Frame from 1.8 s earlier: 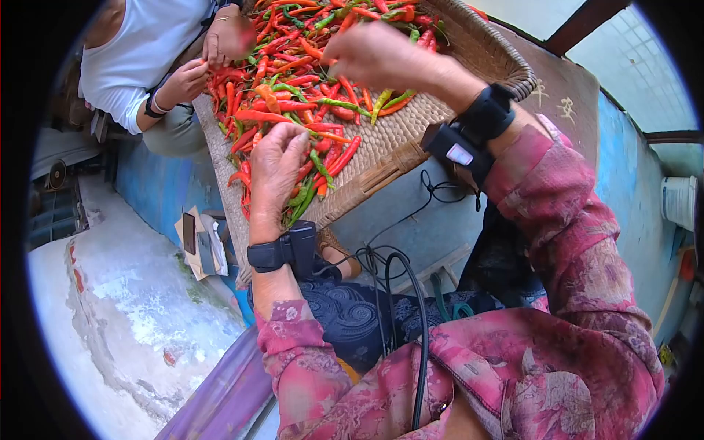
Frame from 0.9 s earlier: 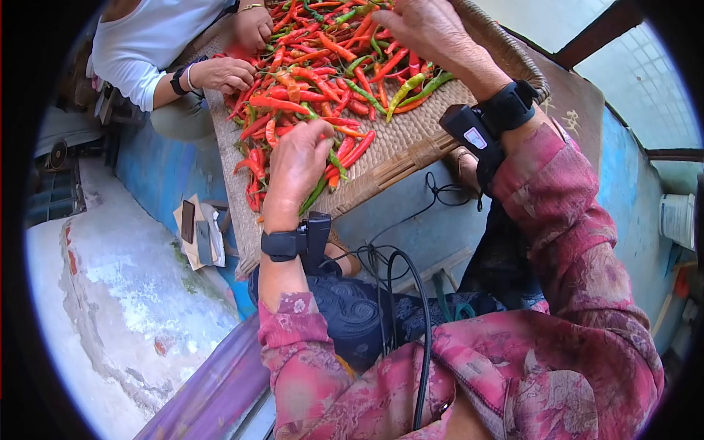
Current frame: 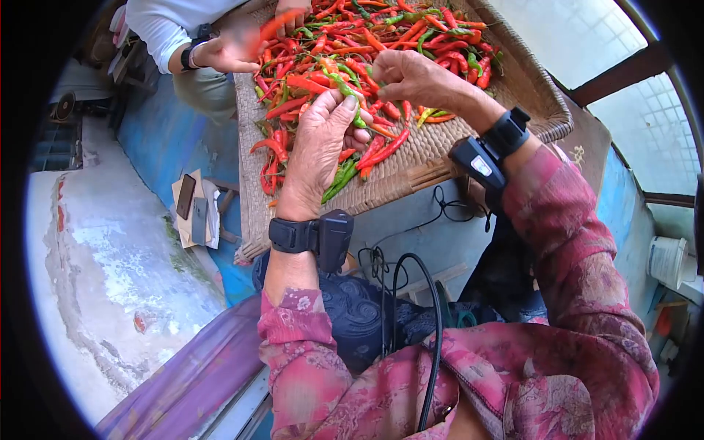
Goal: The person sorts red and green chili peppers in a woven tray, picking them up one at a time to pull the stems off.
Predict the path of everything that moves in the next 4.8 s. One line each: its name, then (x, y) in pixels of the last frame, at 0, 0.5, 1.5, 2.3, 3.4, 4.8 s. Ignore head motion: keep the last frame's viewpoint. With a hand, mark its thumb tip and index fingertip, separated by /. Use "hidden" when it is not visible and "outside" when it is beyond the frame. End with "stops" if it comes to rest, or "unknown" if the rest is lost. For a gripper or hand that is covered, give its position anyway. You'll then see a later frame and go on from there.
green chili pepper: (348, 97) (385, 70) (502, 64) stops
large red chili pepper: (385, 151) (385, 151) (369, 123) (378, 103) (464, 53) (464, 53)
left hand: (350, 97)/(362, 99) (381, 113)/(383, 115) (358, 133)/(357, 129) (356, 114)/(356, 106) (355, 107)/(352, 94) (347, 94)/(346, 94)
right hand: (378, 94)/(376, 82) (368, 89)/(373, 98) (388, 96)/(385, 86) (442, 34)/(445, 20) (387, 76)/(381, 58) (370, 99)/(393, 92)

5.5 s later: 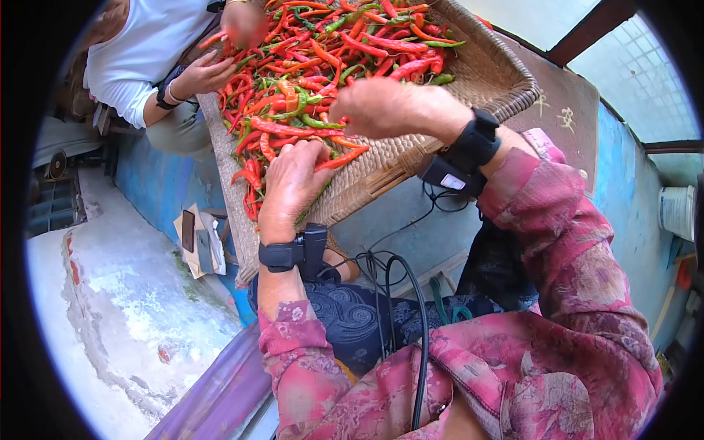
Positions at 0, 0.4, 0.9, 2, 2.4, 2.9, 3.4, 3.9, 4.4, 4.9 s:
slender red chili pepper: (341, 158) (313, 152) (366, 14) hidden hidden hidden hidden hidden hidden hidden
long red chili pepper: hidden hidden hidden (317, 122) (328, 112) (346, 49) hidden hidden hidden hidden
orange-green chili pepper: hidden hidden hidden hidden hidden (281, 185) (288, 173) (288, 112) (346, 26) hidden
thin green chili pepper: hidden hidden hidden hidden hidden hidden hidden hidden (267, 105) (324, 50)
left hand: (325, 166)/(320, 160) (319, 151)/(313, 150) (312, 158)/(297, 150) (322, 128)/(322, 129) (318, 130)/(320, 135) (233, 118)/(253, 113) (205, 137)/(242, 115) (286, 119)/(296, 116) (282, 122)/(281, 109) (308, 119)/(308, 116)
right hand: (350, 130)/(346, 118) (337, 155)/(341, 144) (383, 15)/(398, 20) (310, 103)/(319, 99) (356, 22)/(364, 15) (358, 42)/(362, 28) (294, 197)/(311, 173) (297, 136)/(313, 147) (331, 51)/(331, 69) (310, 79)/(323, 95)

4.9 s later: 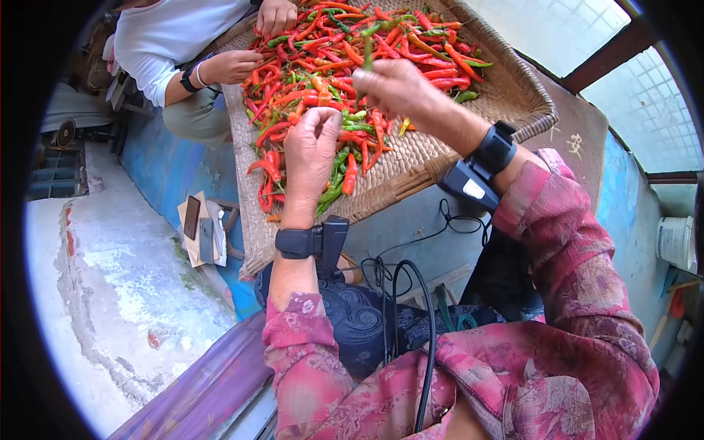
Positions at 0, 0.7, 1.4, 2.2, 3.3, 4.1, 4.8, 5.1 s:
dark green chili pepper: hidden (362, 141) (373, 89) hidden hidden hidden hidden hidden
tapered orange-red chili pepper: hidden hidden hidden hidden hidden hidden (323, 118) (303, 109)
left hand: (342, 117)/(341, 114) (345, 156)/(342, 146) (364, 127)/(366, 118) (349, 143)/(343, 135) (346, 153)/(337, 151) (313, 150)/(311, 148) (333, 132)/(325, 129) (317, 116)/(320, 124)
right hand: (351, 77)/(359, 95) (343, 90)/(351, 102) (340, 102)/(347, 104) (426, 21)/(433, 16) (365, 124)/(356, 98) (359, 204)/(333, 177) (332, 98)/(318, 104) (352, 82)/(334, 84)

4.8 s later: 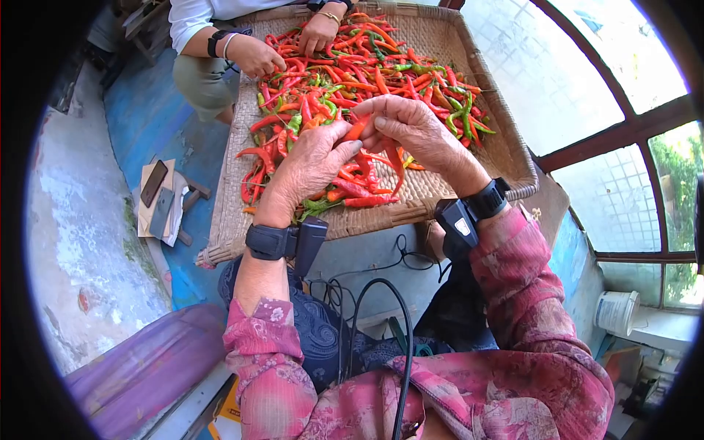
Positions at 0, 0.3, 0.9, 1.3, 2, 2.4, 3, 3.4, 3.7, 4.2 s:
tapered orange-red chili pepper: (356, 129) (342, 113) (363, 139) (359, 141) (333, 115) hidden hidden hidden hidden hidden
plump red chili pepper: hidden hidden hidden hidden (343, 167) (344, 165) (341, 153) (443, 91) hidden hidden
left hand: (360, 145)/(349, 140) (354, 125)/(349, 133) (389, 155)/(374, 148) (379, 158)/(372, 152) (354, 113)/(354, 118) (333, 105)/(347, 116) (324, 107)/(335, 108) (368, 148)/(369, 135) (353, 169)/(362, 154) (314, 164)/(318, 161)
right hand: (377, 115)/(358, 114) (393, 108)/(375, 103) (382, 110)/(378, 107) (404, 93)/(398, 88) (371, 135)/(371, 135) (405, 125)/(408, 125) (361, 167)/(360, 155) (438, 99)/(443, 88) (393, 146)/(382, 141) (362, 151)/(367, 149)

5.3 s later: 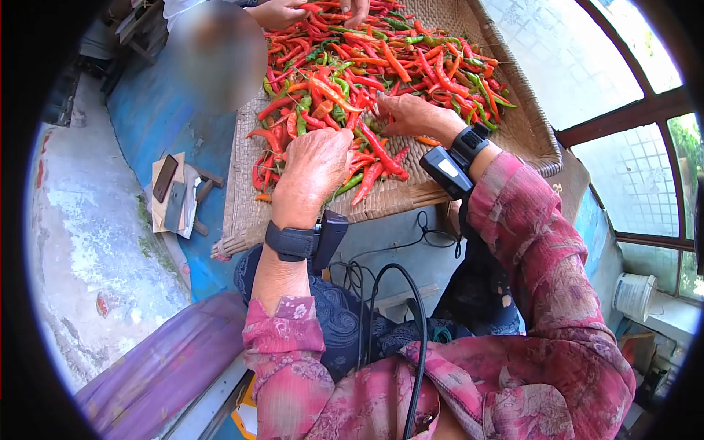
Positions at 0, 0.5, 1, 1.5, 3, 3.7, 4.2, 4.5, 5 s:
small green chili pepper: hidden hidden (367, 99) (456, 49) hidden hidden hidden hidden hidden
orange chili pepper: hidden hidden hidden hidden (373, 156) (371, 109) (442, 98) (479, 95) hidden
thick red chili pepper: hidden hidden hidden hidden (360, 103) (340, 88) (337, 82) (345, 83) (372, 108)
left hand: (348, 154)/(339, 148) (334, 123)/(330, 122) (374, 97)/(379, 92) (383, 137)/(382, 121) (369, 121)/(368, 114) (356, 105)/(352, 95) (354, 100)/(350, 93) (358, 98)/(361, 97) (372, 105)/(377, 93)
right hand: (390, 129)/(385, 115) (374, 126)/(379, 125) (381, 88)/(381, 111) (469, 46)/(473, 52) (473, 60)/(476, 58) (376, 126)/(368, 123) (420, 109)/(417, 76) (412, 106)/(418, 98) (383, 138)/(390, 119)

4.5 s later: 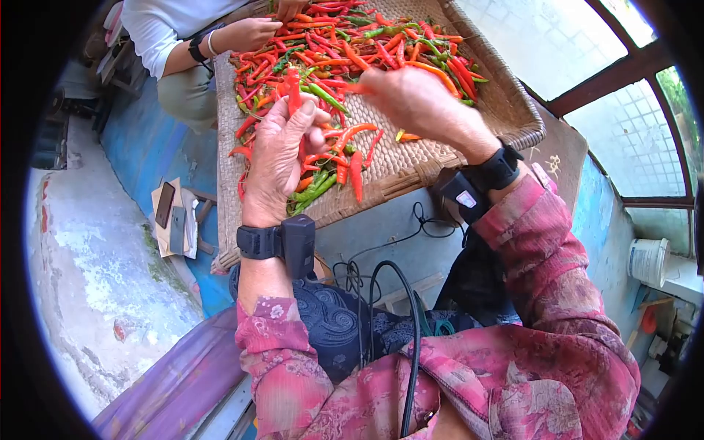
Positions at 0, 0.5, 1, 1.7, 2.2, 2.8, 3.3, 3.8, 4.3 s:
thick red chili pepper: (294, 92) (326, 111) (420, 38) hidden hidden hidden hidden hidden hidden
curved orange-red chili pepper: (354, 132) (357, 132) (360, 131) (389, 81) (413, 43) hidden hidden hidden hidden
short red chili pepper: hidden hidden hidden hidden hidden (361, 140) (350, 98) hidden hidden
left hand: (307, 104)/(313, 102) (326, 107)/(329, 95) (350, 145)/(343, 126) (342, 155)/(339, 142) (380, 157)/(378, 147) (363, 157)/(361, 151) (341, 109)/(346, 134) (300, 103)/(281, 80) (339, 159)/(334, 146)
right hand: (368, 100)/(374, 91) (340, 138)/(348, 117) (428, 55)/(435, 45) (365, 156)/(361, 146) (423, 47)/(431, 46) (401, 142)/(392, 135) (346, 120)/(346, 135) (426, 51)/(433, 44) (372, 95)/(371, 89)

